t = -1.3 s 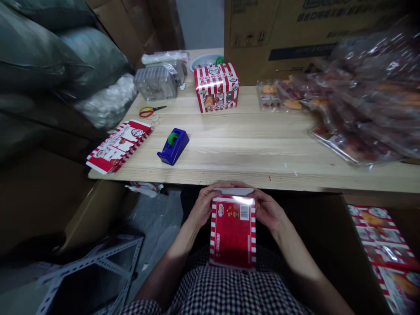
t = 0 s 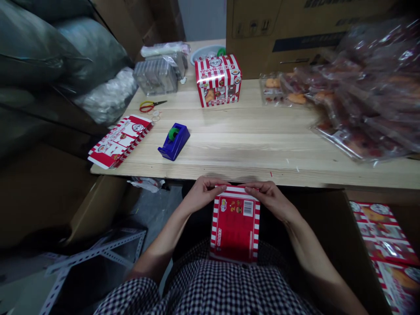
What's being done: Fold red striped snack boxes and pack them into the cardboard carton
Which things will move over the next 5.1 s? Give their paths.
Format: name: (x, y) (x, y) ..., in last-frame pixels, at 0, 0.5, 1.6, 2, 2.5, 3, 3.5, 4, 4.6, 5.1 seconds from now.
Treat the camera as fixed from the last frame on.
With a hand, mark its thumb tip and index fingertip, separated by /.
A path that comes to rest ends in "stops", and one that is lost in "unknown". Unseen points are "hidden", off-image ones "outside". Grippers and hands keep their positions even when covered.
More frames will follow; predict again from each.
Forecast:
red striped snack box: (235, 224) (236, 226) (235, 222) (239, 228) (232, 212) (246, 199) (252, 198) (239, 211) (243, 217) (236, 185)
left hand: (229, 188)/(233, 185) (226, 193)/(233, 191) (173, 154)/(164, 146) (169, 147)/(166, 149) (163, 157)/(162, 162) (236, 193)/(225, 165) (241, 180)/(218, 156) (239, 173)/(242, 158) (229, 180)/(237, 168) (229, 168)/(228, 153)
right hand: (246, 190)/(238, 186) (250, 194)/(239, 190) (250, 190)/(247, 184) (255, 197)/(253, 189) (251, 187)/(250, 179) (251, 203)/(250, 200) (261, 192)/(262, 191) (256, 173)/(258, 173) (254, 186)/(256, 183) (267, 153)/(263, 154)

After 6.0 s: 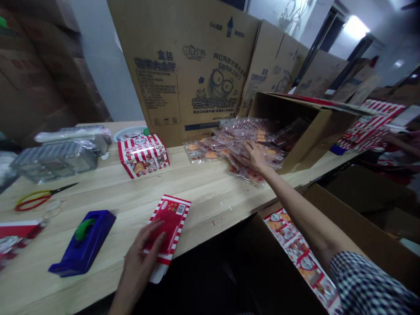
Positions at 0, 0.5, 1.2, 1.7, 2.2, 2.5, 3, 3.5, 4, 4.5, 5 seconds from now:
red striped snack box: (167, 230) (165, 228) (157, 241) (177, 246) (181, 256) (182, 257) (181, 257) (182, 258) (179, 257) stops
clear wrapped snack tray: (253, 144) (246, 136) outside outside outside (106, 312) outside outside outside outside (127, 292)
left hand: (164, 235)/(164, 224) (162, 236)/(163, 227) outside outside outside outside/(44, 313) outside/(45, 314) outside/(83, 307) outside outside (130, 294)/(126, 280)
right hand: (243, 157)/(242, 147) (263, 125)/(260, 130) (178, 256)/(145, 229) (190, 259)/(155, 241) (189, 283)/(159, 252) (188, 284)/(159, 253) (188, 282)/(156, 256) (183, 290)/(157, 255) (179, 286)/(163, 248) (178, 286)/(164, 246) (182, 282)/(162, 247)

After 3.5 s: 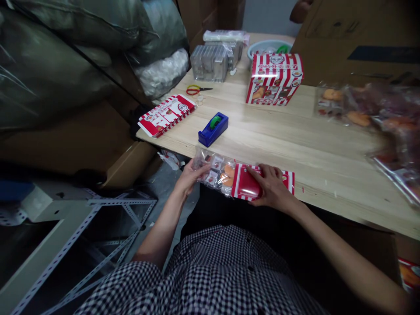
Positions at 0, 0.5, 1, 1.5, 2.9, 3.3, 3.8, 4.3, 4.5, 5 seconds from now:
red striped snack box: (261, 184) (259, 181) (260, 181) (262, 181) (301, 155) (294, 155) (286, 175) (250, 217) (250, 216) (254, 218)
clear wrapped snack tray: (215, 172) (195, 160) (209, 172) (225, 170) (302, 154) (296, 150) (288, 165) (254, 199) (252, 198) hidden
left hand: (210, 166)/(206, 159) (188, 166)/(181, 160) (202, 175)/(200, 171) (228, 173)/(224, 164) (291, 162)/(300, 144) (279, 140)/(282, 141) (268, 157)/(273, 154) (240, 189)/(243, 190) (242, 191)/(244, 190) (247, 189)/(250, 191)
right hand: (250, 200)/(247, 167) (249, 196)/(251, 167) (248, 195)/(252, 166) (252, 196)/(252, 165) (346, 166)/(348, 140) (324, 152)/(317, 151) (312, 171)/(307, 164) (273, 200)/(265, 195) (278, 200)/(263, 198) (272, 204)/(272, 200)

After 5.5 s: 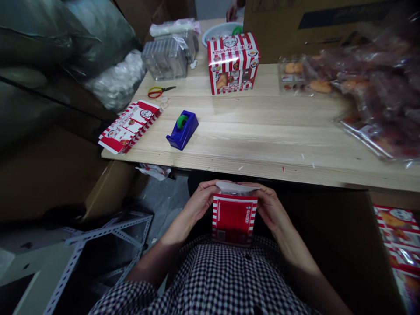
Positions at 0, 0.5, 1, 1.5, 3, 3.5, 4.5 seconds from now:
left hand: (222, 192)/(228, 185) (216, 191)/(227, 187) (223, 191)/(231, 190) (229, 188)/(233, 184) (226, 194)/(233, 188) (177, 145)/(169, 136) (170, 149)/(170, 153)
right hand: (250, 196)/(247, 188) (249, 193)/(240, 191) (246, 194)/(242, 195) (242, 185)/(237, 182) (247, 199)/(237, 188) (242, 193)/(238, 190) (242, 197)/(241, 196)

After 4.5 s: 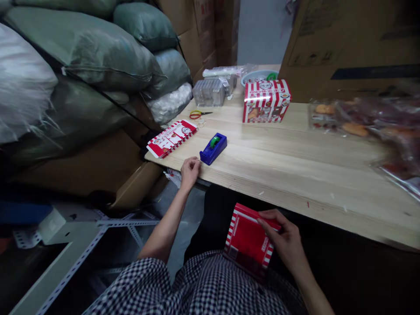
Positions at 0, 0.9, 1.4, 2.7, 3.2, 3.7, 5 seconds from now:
red striped snack box: (251, 241) (256, 217) (271, 226) hidden hidden hidden hidden
red striped snack box: (172, 138) (172, 138) (172, 138) (172, 138) (170, 137) (172, 135) (272, 220)
left hand: (201, 160)/(200, 164) (256, 207)/(243, 195) (263, 224)/(265, 211) unknown
right hand: (262, 219)/(260, 218) (265, 219)/(257, 203) (283, 228)/(296, 200) unknown

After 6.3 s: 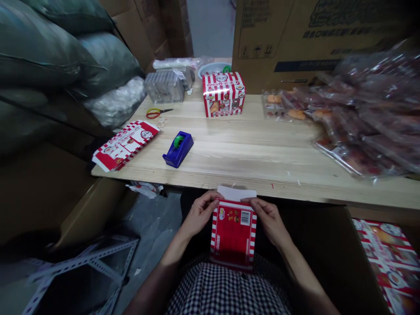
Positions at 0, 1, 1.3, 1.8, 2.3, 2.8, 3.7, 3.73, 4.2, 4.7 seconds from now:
red striped snack box: (234, 230) (233, 227) (233, 233) (236, 229) (234, 231) (236, 233) (237, 234) (239, 233) (244, 228) (240, 220)
left hand: (219, 201)/(223, 200) (224, 192)/(227, 186) (226, 199)/(230, 194) (229, 196)/(235, 194) (227, 197)/(232, 197) (227, 201)/(237, 199) (214, 194)/(220, 183) (207, 186)/(210, 174) (173, 150)/(169, 155) unknown
right hand: (251, 203)/(243, 200) (248, 194)/(241, 185) (249, 199)/(246, 197) (250, 200)/(248, 196) (245, 196)/(240, 194) (247, 200)/(243, 200) (248, 207)/(240, 200) (250, 207)/(242, 200) (260, 204)/(254, 195) (262, 198)/(259, 187)

